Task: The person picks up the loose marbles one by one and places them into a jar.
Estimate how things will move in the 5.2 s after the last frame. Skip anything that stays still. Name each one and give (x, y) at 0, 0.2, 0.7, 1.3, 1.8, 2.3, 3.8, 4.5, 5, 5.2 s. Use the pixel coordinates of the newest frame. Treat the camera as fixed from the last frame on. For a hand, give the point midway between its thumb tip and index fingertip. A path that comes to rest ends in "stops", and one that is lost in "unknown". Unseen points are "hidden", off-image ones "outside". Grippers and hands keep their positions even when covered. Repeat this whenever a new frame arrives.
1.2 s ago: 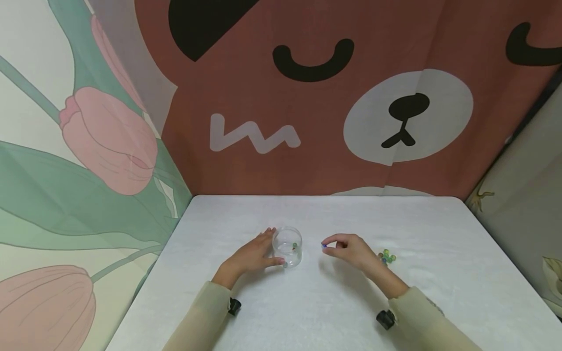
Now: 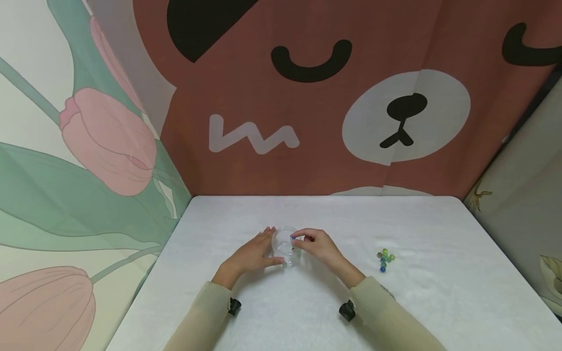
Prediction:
right hand: (294, 241) (292, 241) (290, 241) (291, 237) (300, 236) (312, 240) (360, 244) (381, 246) (389, 249) (391, 252)

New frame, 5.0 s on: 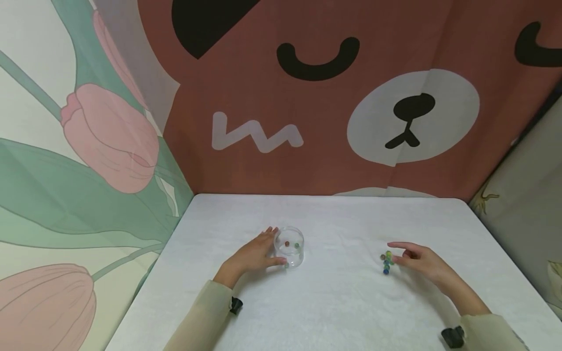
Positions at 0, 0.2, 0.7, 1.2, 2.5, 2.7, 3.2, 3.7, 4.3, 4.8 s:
pale yellow marble: (396, 259) (396, 259) (396, 259) (396, 259) (395, 259) (395, 259) (393, 255) (388, 253) (377, 251) (363, 250)
right hand: (393, 252) (395, 254) (397, 258) (398, 259) (397, 261) (397, 260) (394, 257) (389, 255) (377, 253) (364, 251)

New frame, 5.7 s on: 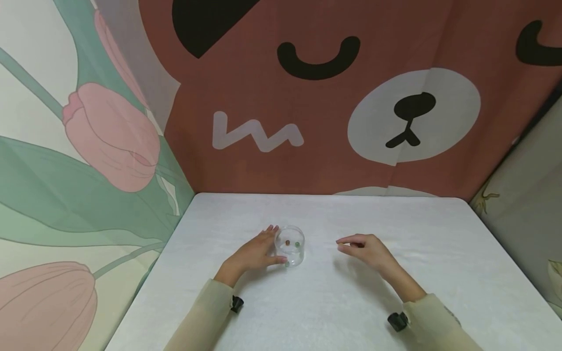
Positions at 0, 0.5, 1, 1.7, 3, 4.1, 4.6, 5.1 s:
pale yellow marble: (339, 245) (327, 244) (311, 239) (294, 237) hidden (293, 263) stops
right hand: (341, 246) (329, 245) (312, 241) (294, 238) (292, 236) (314, 233) (327, 235) (339, 238)

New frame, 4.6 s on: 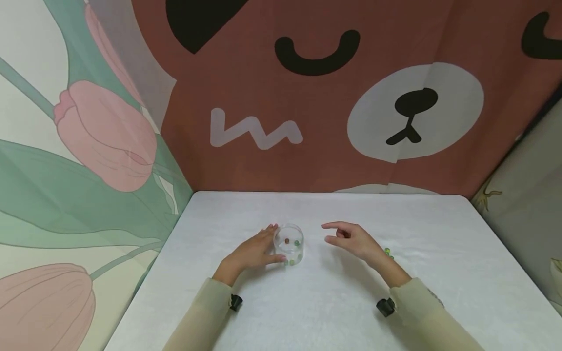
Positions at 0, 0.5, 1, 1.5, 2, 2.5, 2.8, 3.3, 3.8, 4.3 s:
right hand: (326, 234) (339, 237) (361, 238) (380, 239) (392, 248) (397, 256) (395, 258) (393, 259) (394, 259) (390, 256)

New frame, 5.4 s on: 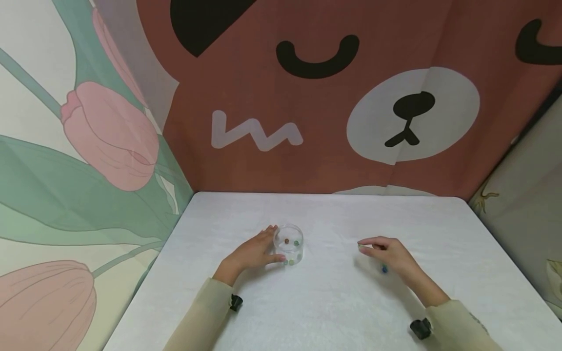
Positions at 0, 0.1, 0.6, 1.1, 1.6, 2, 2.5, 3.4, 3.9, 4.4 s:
green glass marble: (359, 246) (356, 245) (342, 240) (328, 238) (305, 233) (293, 236) (293, 240) (293, 247) stops
right hand: (363, 247) (359, 246) (344, 242) (329, 240) (306, 235) (295, 238) (294, 236) (325, 236) (347, 238) (364, 240)

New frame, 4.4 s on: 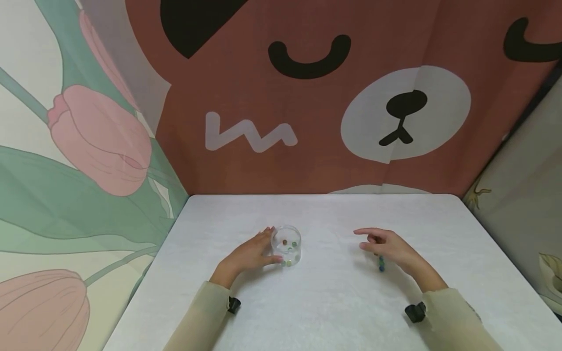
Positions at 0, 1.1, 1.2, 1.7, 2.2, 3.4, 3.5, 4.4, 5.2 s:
lime green marble: (381, 249) (381, 249) (381, 249) (381, 249) (381, 249) (382, 248) (382, 248) (379, 246) (358, 244)
right hand: (361, 239) (383, 245) (383, 245) (385, 247) (384, 250) (385, 251) (385, 250) (380, 247) (360, 244)

